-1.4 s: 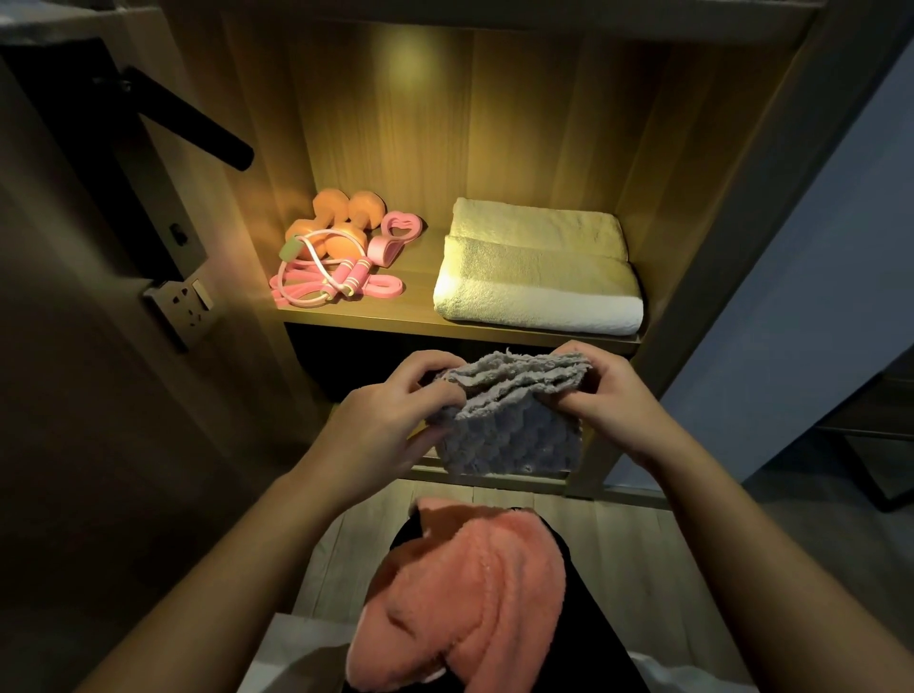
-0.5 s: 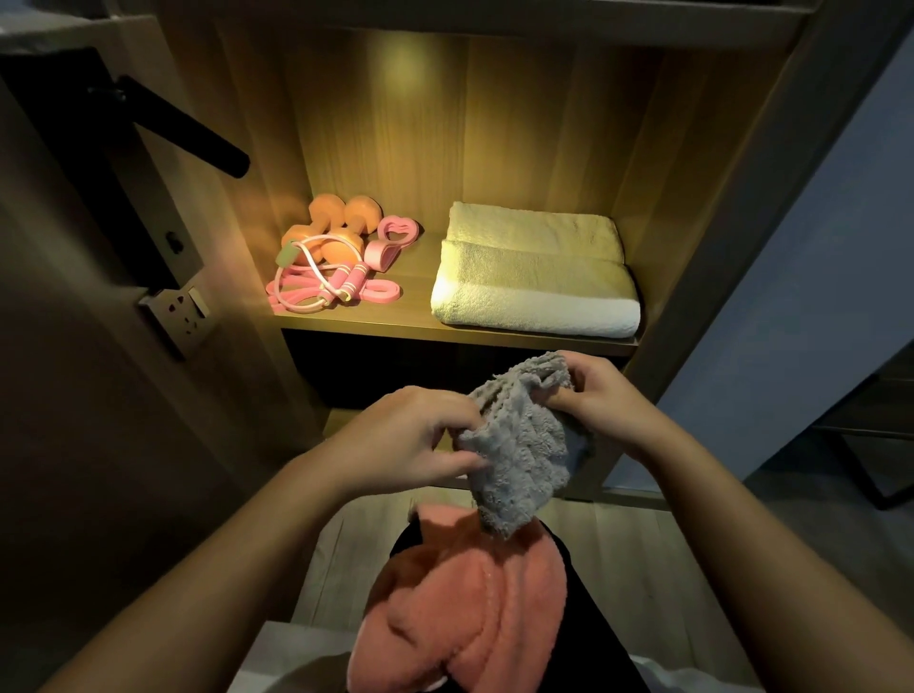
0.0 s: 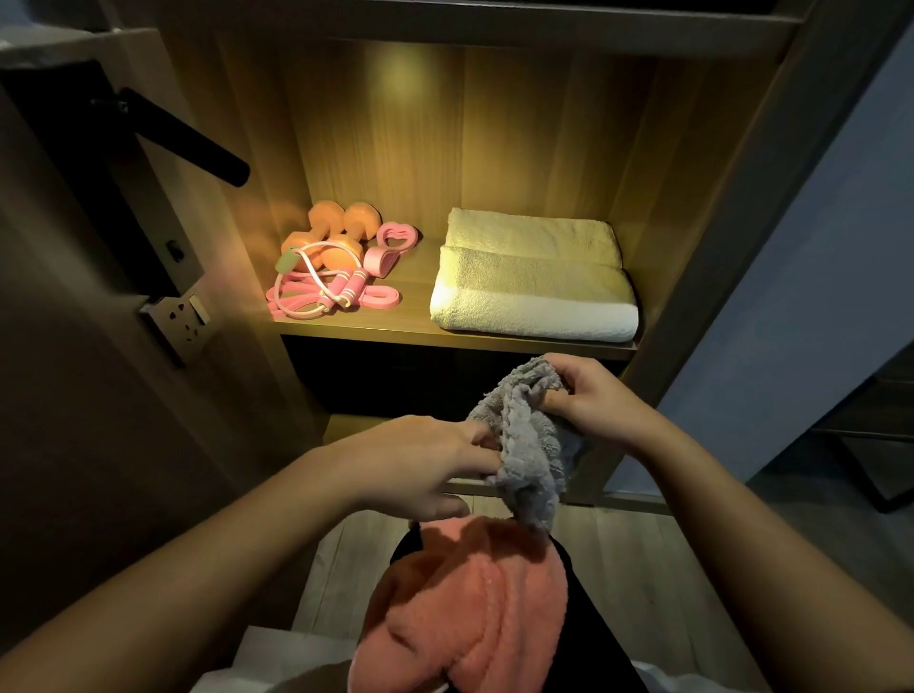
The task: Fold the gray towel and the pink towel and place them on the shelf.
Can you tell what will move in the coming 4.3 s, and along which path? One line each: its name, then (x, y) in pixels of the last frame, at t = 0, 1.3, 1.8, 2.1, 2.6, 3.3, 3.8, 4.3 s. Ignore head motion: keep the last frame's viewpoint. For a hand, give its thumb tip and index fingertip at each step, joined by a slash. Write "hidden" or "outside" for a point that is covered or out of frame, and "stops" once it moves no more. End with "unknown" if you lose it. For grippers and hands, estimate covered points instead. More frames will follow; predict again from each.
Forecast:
gray textured towel: (528, 440) (512, 391) (492, 365) (496, 350) (495, 291) (494, 229) (491, 218) (487, 219)
left hand: (471, 507)/(500, 479) (467, 382)/(468, 366) (443, 319)/(450, 341) (438, 302)/(443, 331) (462, 277)/(456, 292) (465, 233)/(458, 222) (470, 215)/(460, 194) (470, 250)/(454, 223)
right hand: (527, 398)/(518, 388) (530, 328)/(521, 333) (544, 307)/(541, 332) (534, 310)/(515, 331) (533, 270)/(529, 283) (516, 237)/(526, 217) (516, 220)/(516, 204) (512, 247)/(516, 225)

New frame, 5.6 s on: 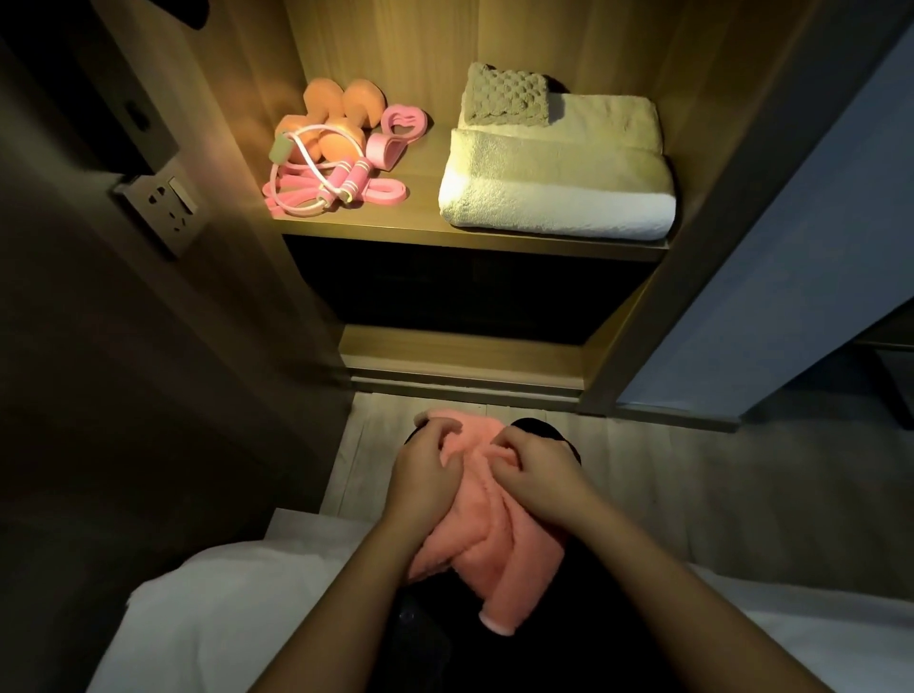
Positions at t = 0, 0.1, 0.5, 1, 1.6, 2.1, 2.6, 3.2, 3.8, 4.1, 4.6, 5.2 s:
pink towel: (483, 514) (486, 520) (481, 496) (499, 426) (478, 446) (497, 406) (507, 358) (522, 262) (508, 237) (505, 228) (492, 217) (523, 191)
left hand: (457, 452)/(463, 428) (459, 444)/(468, 424) (441, 429)/(440, 423) (468, 419)/(475, 420) (481, 397)/(477, 419) (498, 394)/(491, 350) (422, 313)/(432, 319) (376, 177)/(393, 187) (333, 59)/(336, 125) (317, 52)/(335, 81) outside/(303, 30) outside
right hand: (489, 453)/(490, 453) (485, 438)/(487, 435) (515, 411)/(512, 416) (555, 365)/(538, 363) (492, 416)/(517, 338) (582, 298)/(575, 318) (624, 233)/(600, 240) (700, 70)/(665, 91) (715, 56)/(682, 79) (732, 20)/(704, 35) outside/(726, 17) outside

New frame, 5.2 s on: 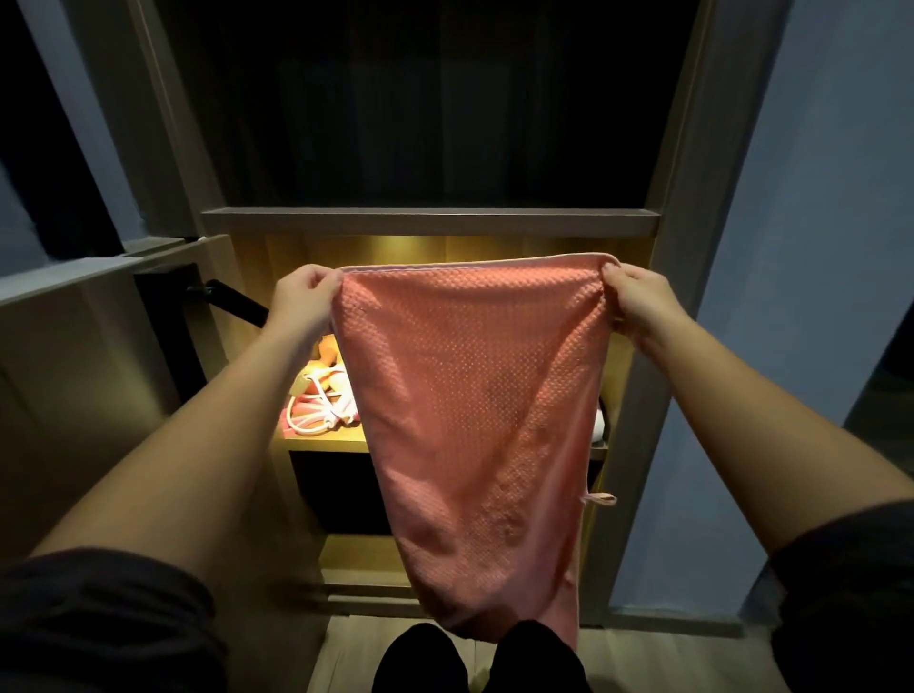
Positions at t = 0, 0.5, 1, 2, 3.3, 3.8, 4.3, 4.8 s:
pink towel: (478, 429) (478, 463) (484, 589) outside outside outside outside outside
left hand: (341, 267)/(351, 279) (299, 329)/(325, 329) (308, 404)/(326, 404) (401, 616)/(396, 614) (368, 649)/(369, 670) (378, 650)/(375, 671) (371, 630)/(367, 642) (361, 562)/(366, 561)
right hand: (602, 267)/(587, 273) (645, 337)/(624, 340) (638, 413)/(605, 400) (540, 612)/(546, 629) (591, 632)/(587, 652) (569, 629)/(570, 648) (569, 613)/(577, 619) (581, 579)/(577, 578)

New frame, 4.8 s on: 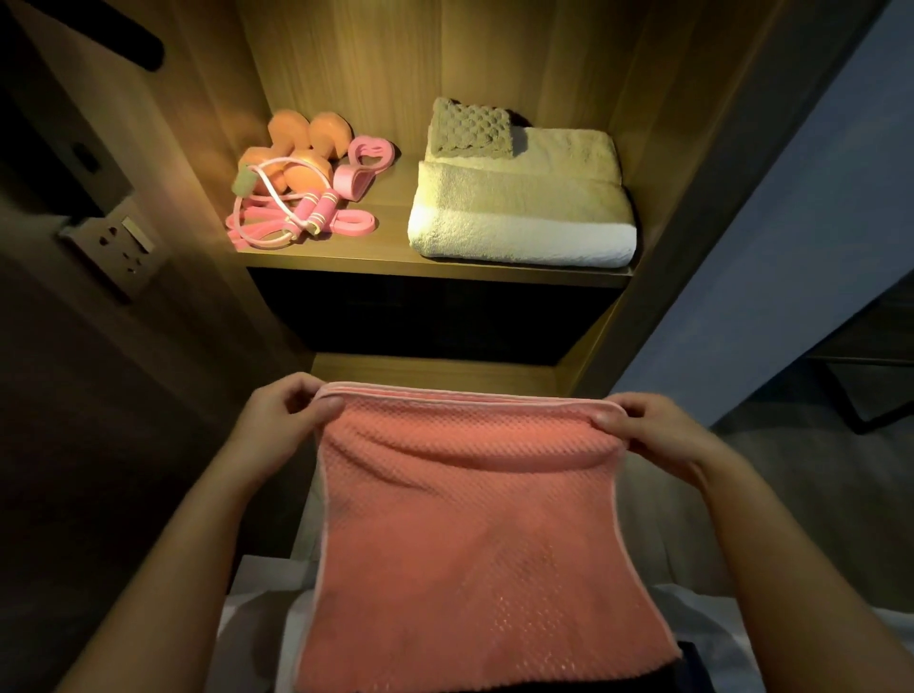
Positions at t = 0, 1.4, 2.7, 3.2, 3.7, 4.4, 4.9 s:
pink towel: (478, 540) (485, 285) (478, 496) (477, 561) (473, 527) stops
left hand: (336, 400)/(342, 399) (265, 88)/(284, 133) (298, 434)/(317, 457) (332, 483)/(342, 505) (351, 471)/(356, 485) (349, 462)/(355, 470) (355, 472)/(359, 488)
right hand: (590, 420)/(584, 418) (720, 123)/(687, 159) (646, 466)/(630, 484) (612, 489)/(616, 510) (591, 462)/(582, 473) (592, 454)/(581, 461) (583, 469)/(578, 488)

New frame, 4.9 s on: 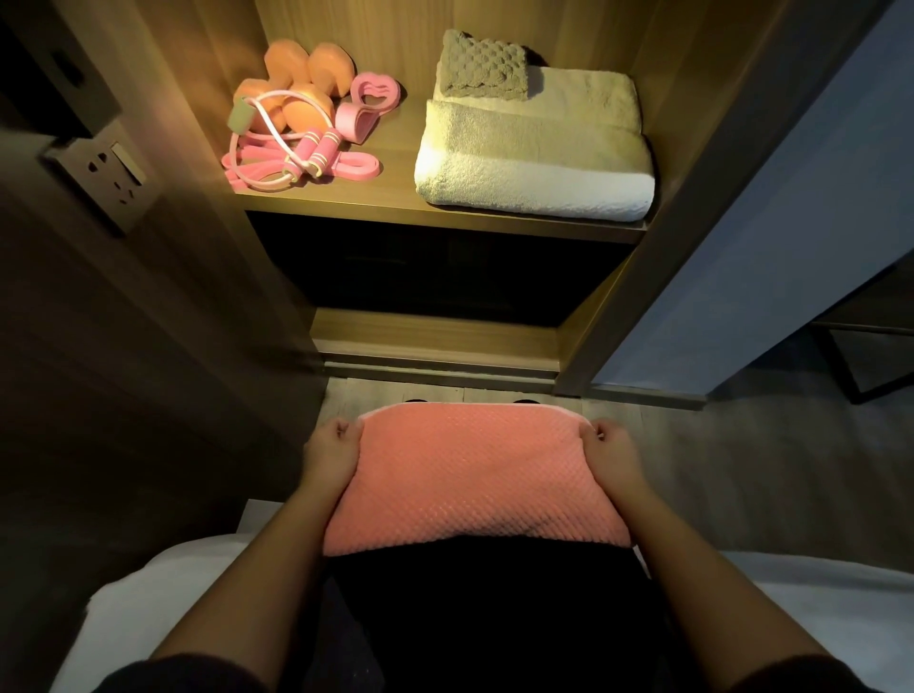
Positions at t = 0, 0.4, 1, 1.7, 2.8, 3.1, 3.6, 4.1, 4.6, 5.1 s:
pink towel: (474, 473) (477, 474) (482, 453) (480, 451) (477, 461) (484, 406) (483, 323) (476, 464) (478, 451) (482, 400)
left hand: (358, 420)/(362, 436) (365, 418)/(359, 444) (341, 383)/(350, 395) (333, 440)/(332, 461) (369, 410)/(366, 437) (377, 319)/(384, 335) (308, 253)/(323, 278) (359, 424)/(358, 452) (398, 369)/(404, 393) (334, 354)/(336, 380)
right hand: (585, 423)/(579, 441) (580, 420)/(574, 439) (616, 397)/(604, 404) (616, 438)/(611, 474) (577, 408)/(579, 426) (587, 318)/(571, 321) (651, 251)/(628, 263) (590, 432)/(583, 457) (553, 372)/(543, 399) (626, 361)/(619, 387)

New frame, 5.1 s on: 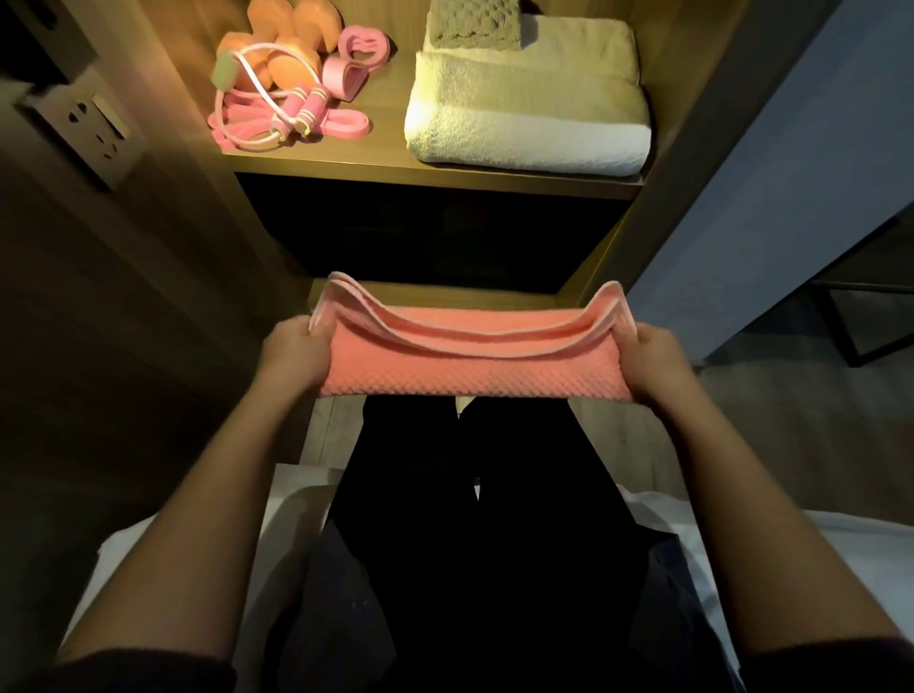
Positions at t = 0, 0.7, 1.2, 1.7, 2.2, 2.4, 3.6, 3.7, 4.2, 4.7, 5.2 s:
pink towel: (474, 354) (474, 425) (474, 438) (472, 439) (466, 439) (466, 440) (475, 337) (469, 340) (467, 354) (459, 357) (451, 352)
left hand: (326, 310)/(330, 337) (351, 369)/(355, 395) (344, 390)/(338, 398) (467, 433)/(451, 382) (379, 395)/(358, 412) (360, 417)/(353, 441) (473, 296)/(475, 288) (488, 306)/(471, 293) (448, 318)/(453, 316) (394, 318)/(412, 327) (389, 297)/(388, 304)
right hand: (618, 313)/(612, 341) (594, 367)/(576, 385) (592, 393)/(593, 411) (494, 426)/(502, 384) (540, 395)/(568, 381) (568, 410)/(584, 434) (504, 295)/(475, 271) (504, 301)/(471, 283) (491, 313)/(466, 318) (520, 307)/(499, 311) (511, 307)/(500, 299)

